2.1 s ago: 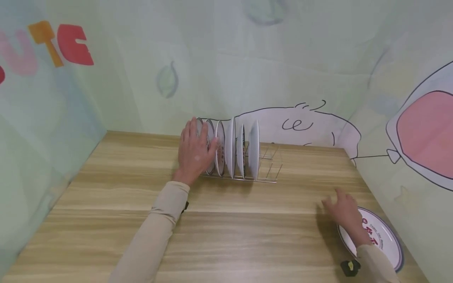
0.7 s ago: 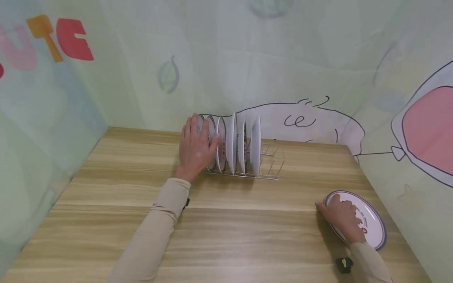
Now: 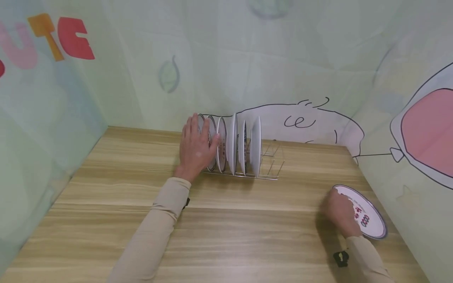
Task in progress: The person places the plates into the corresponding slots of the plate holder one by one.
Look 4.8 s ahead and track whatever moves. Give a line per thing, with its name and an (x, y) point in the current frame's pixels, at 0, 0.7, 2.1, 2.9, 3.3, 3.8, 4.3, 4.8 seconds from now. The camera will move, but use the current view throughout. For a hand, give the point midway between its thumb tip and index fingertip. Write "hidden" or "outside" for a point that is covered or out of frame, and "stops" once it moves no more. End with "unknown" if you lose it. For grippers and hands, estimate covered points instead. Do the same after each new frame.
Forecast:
white plate with red characters: (361, 212) (335, 182) (285, 186) (277, 173) (274, 161) (270, 151) (266, 150) (265, 151)
right hand: (321, 200) (323, 183) (282, 176) (273, 164) (268, 152) (262, 144) (255, 145) (269, 137)

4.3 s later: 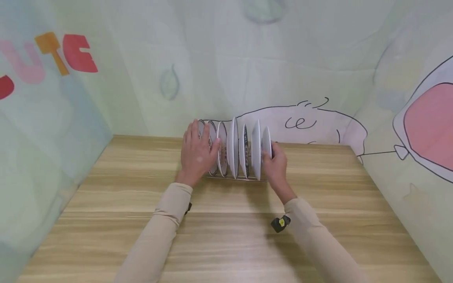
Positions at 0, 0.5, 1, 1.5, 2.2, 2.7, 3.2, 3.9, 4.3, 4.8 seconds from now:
white plate with red characters: (267, 153) (266, 153) (266, 153) (267, 154) (274, 154) (274, 156) (275, 164) (276, 171) (275, 175) (272, 180)
wire rack holding plates: (239, 157) (239, 157) (237, 157) (239, 157) (245, 158) (246, 158) (246, 162) (245, 165) (244, 167) (242, 169)
right hand: (256, 147) (269, 140) (270, 146) (272, 146) (277, 148) (279, 152) (281, 159) (282, 167) (282, 171) (281, 179)

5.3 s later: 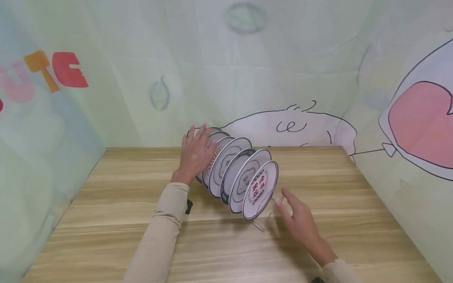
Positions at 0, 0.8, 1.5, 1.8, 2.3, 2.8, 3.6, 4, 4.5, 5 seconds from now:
white plate with red characters: (260, 189) (255, 195) (255, 195) (255, 195) (254, 195) (248, 197) (243, 204) (241, 209) (241, 209) (241, 202)
left hand: (205, 134) (200, 130) (220, 146) (227, 151) (228, 153) (224, 153) (224, 154) (226, 156) (227, 157) (224, 152)
right hand: (271, 194) (265, 200) (256, 203) (256, 203) (253, 206) (247, 212) (245, 222) (242, 230) (243, 233) (242, 223)

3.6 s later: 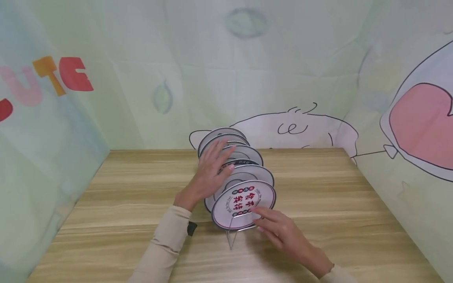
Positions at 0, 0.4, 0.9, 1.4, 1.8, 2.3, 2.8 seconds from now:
white plate with red characters: (244, 205) (242, 210) (242, 210) (242, 203) (239, 196) (238, 189) (238, 185)
wire rack holding plates: (235, 182) (237, 184) (239, 184) (238, 178) (237, 173) (235, 168) (235, 165)
right hand: (246, 223) (243, 230) (244, 233) (243, 224) (241, 216) (238, 209) (238, 204)

